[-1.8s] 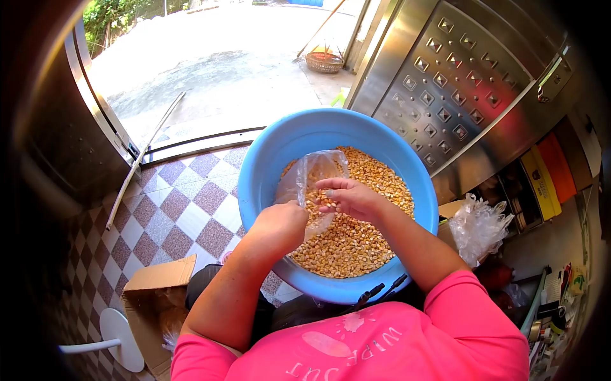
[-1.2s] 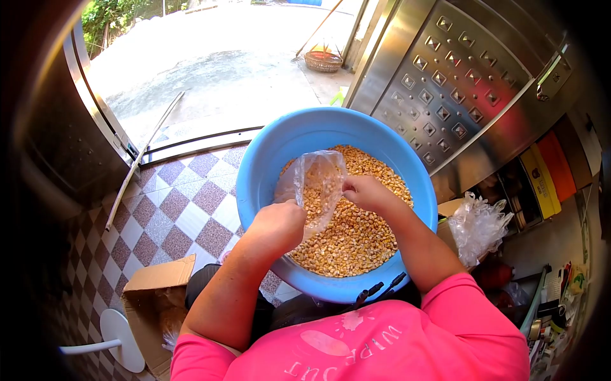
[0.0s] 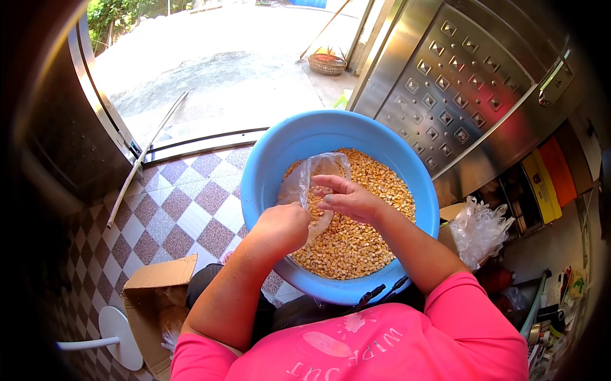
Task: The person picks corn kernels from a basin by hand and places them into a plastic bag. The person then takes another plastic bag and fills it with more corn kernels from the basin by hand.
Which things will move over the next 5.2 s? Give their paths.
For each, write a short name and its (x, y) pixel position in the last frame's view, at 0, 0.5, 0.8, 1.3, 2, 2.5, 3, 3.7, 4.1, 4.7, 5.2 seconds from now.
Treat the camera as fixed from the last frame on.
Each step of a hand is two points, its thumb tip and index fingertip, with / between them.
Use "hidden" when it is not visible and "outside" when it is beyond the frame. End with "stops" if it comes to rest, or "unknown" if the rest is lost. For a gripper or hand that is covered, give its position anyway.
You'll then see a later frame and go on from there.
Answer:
right hand: (325, 199)/(314, 180) (329, 245)/(329, 245) (326, 272)/(328, 263) (326, 216)/(319, 213) (335, 202)/(325, 200) (323, 271)/(327, 265) (321, 216)/(316, 215) (327, 211)/(318, 211) (314, 259)/(297, 249) (338, 255)/(330, 255) (332, 189)/(318, 177)

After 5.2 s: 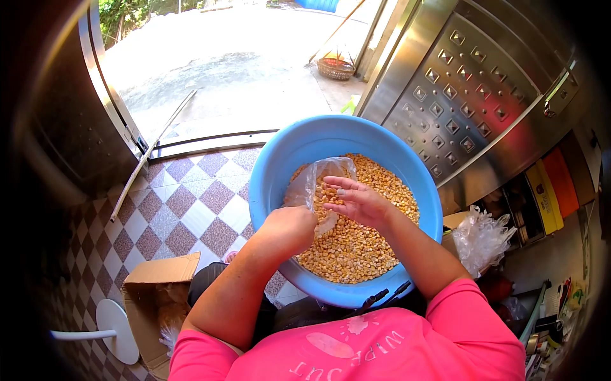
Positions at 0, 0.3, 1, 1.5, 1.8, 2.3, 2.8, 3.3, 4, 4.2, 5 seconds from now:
clear plastic bag: (318, 191) (319, 191) (322, 191) (321, 185) (318, 188) (322, 191) (321, 190) (320, 186) (319, 191) (320, 188) (328, 178)
left hand: (303, 230)/(304, 230) (302, 231)/(305, 231) (302, 231)/(304, 231) (302, 231)/(305, 231) (302, 231)/(306, 231) (302, 230)/(306, 230) (302, 230)/(305, 230) (302, 231)/(305, 231) (301, 228)/(304, 227) (300, 221)/(305, 218) (300, 198)/(304, 192)
right hand: (339, 193)/(326, 181) (343, 195)/(331, 187) (329, 269)/(328, 262) (326, 210)/(317, 208) (332, 196)/(320, 186) (345, 235)/(348, 236) (330, 270)/(332, 266) (331, 205)/(322, 204) (353, 181)/(347, 171) (350, 184)/(340, 175) (326, 255)/(323, 247)

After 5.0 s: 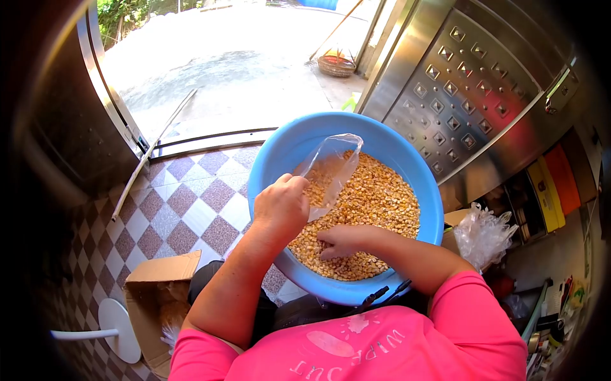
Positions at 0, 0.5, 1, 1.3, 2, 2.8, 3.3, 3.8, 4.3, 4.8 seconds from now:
left hand: (299, 195)/(304, 189) (302, 202)/(306, 198) (305, 205)/(311, 202) (304, 206)/(310, 203) (303, 215)/(307, 212) (303, 218)/(309, 214) (302, 219)/(306, 217) (302, 220)/(306, 217) (300, 215)/(304, 213) (293, 203)/(294, 201)
right hand: (326, 252)/(324, 244) (337, 228)/(328, 226) (346, 184)/(336, 175) (333, 240)/(330, 239) (331, 211)/(322, 209) (337, 249)/(340, 247) (331, 263)/(331, 260) (336, 189)/(326, 172) (342, 225)/(338, 227) (332, 272)/(330, 268)

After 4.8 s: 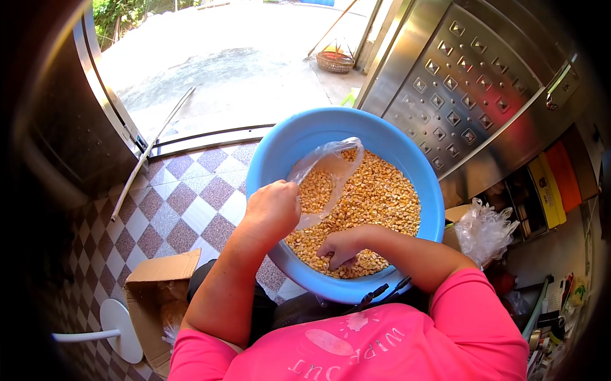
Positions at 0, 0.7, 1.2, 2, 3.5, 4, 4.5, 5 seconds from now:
left hand: (291, 200)/(293, 198) (295, 205)/(295, 206) stops
right hand: (332, 269)/(330, 265) (334, 185)/(322, 166) (332, 234)/(328, 235) (327, 208)/(319, 207) (331, 259)/(324, 255) (335, 184)/(324, 168) (341, 201)/(327, 199) (322, 263)/(325, 253)

